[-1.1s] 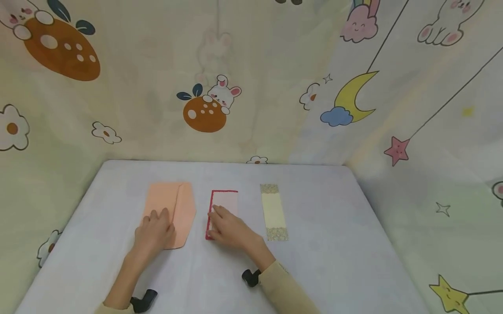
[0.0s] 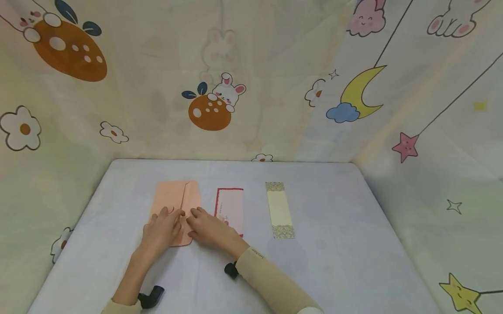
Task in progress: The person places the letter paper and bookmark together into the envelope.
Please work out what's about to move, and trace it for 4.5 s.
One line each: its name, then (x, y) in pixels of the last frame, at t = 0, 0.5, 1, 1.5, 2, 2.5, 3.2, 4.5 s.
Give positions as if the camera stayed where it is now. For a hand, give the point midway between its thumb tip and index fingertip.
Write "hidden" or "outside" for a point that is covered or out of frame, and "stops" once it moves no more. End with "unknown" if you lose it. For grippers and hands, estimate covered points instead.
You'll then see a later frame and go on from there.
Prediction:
red-bordered pink letter paper: (229, 212) (229, 212) (229, 212) (229, 212) (227, 213) (229, 213) (230, 212) (202, 209)
left hand: (182, 221) (182, 234) (178, 237) stops
right hand: (190, 230) (190, 230) (190, 229) (209, 214) (230, 215) (234, 215) (245, 208) (216, 204)

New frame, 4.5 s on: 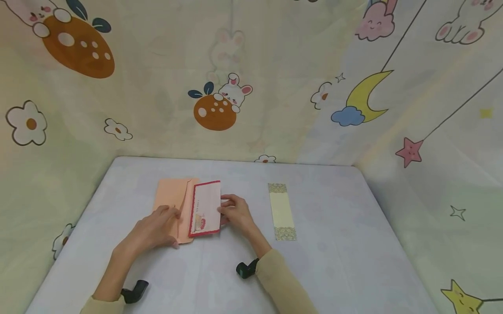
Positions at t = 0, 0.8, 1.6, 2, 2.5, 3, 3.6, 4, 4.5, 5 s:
red-bordered pink letter paper: (206, 209) (193, 208) (185, 210) stops
right hand: (219, 204) (206, 204) (191, 208) (187, 209) (184, 210) (196, 209) (234, 214) (261, 215) (283, 216) (285, 220)

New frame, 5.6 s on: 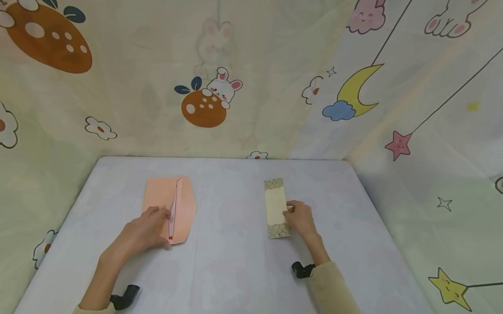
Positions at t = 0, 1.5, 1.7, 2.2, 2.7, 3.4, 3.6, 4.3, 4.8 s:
cream bookmark with patterned ends: (277, 208) (246, 206) (239, 206) (225, 206) (213, 207) (199, 208) (196, 208) (188, 208) (186, 209)
right hand: (287, 209) (257, 210) (251, 209) (236, 209) (224, 210) (209, 210) (206, 210) (198, 211) (195, 212)

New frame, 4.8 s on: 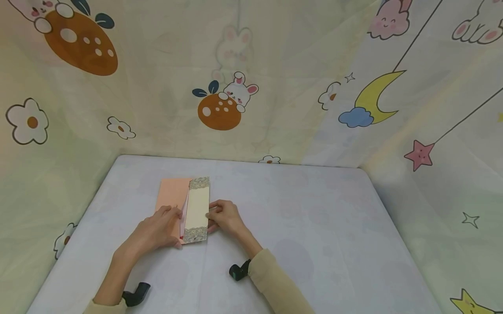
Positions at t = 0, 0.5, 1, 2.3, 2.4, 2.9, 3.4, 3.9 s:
cream bookmark with patterned ends: (198, 209) (196, 209) (195, 210) (189, 209) (189, 210) (186, 211) stops
right hand: (207, 213) (206, 213) (203, 214) (192, 216) (191, 216) stops

